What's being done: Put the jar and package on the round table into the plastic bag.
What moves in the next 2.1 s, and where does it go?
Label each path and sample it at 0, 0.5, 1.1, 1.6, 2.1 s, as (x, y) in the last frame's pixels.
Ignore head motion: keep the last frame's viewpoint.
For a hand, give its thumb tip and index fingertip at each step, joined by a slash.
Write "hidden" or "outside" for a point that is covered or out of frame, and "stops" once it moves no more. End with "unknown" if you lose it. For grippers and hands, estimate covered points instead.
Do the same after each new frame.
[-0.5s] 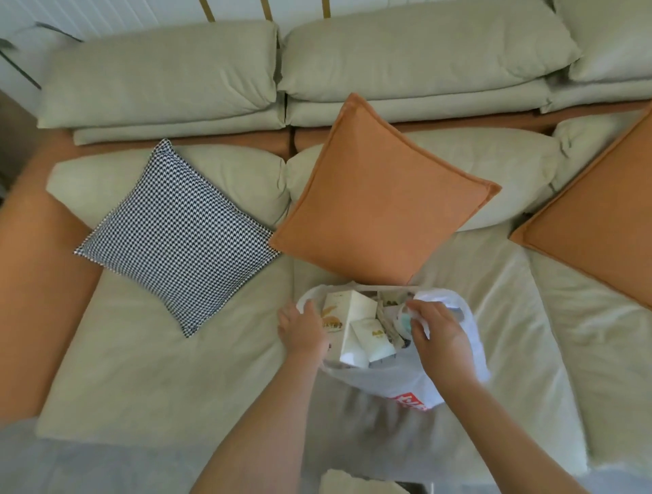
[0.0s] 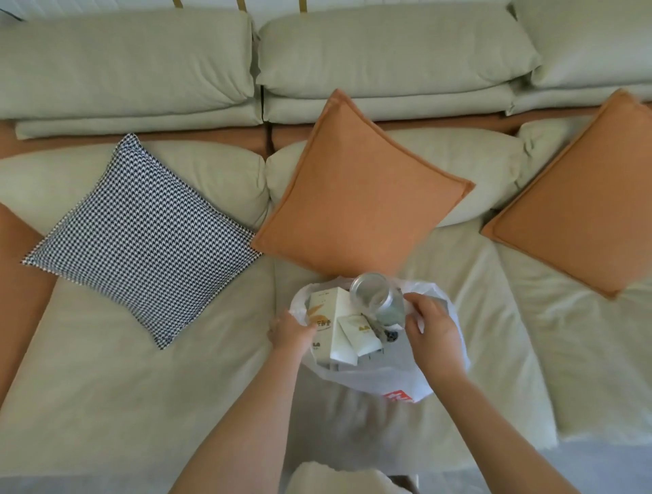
white plastic bag with jar and packages: (377, 341) (379, 339) (442, 325) (417, 324) (410, 328)
left hand: (317, 322)/(293, 317) (317, 313)/(322, 317) (390, 246)/(402, 249) (347, 274)/(355, 275) (356, 275)/(343, 261)
right hand: (413, 314)/(403, 296) (421, 314)/(416, 296) (508, 254)/(497, 237) (473, 267)/(464, 256) (441, 275)/(433, 251)

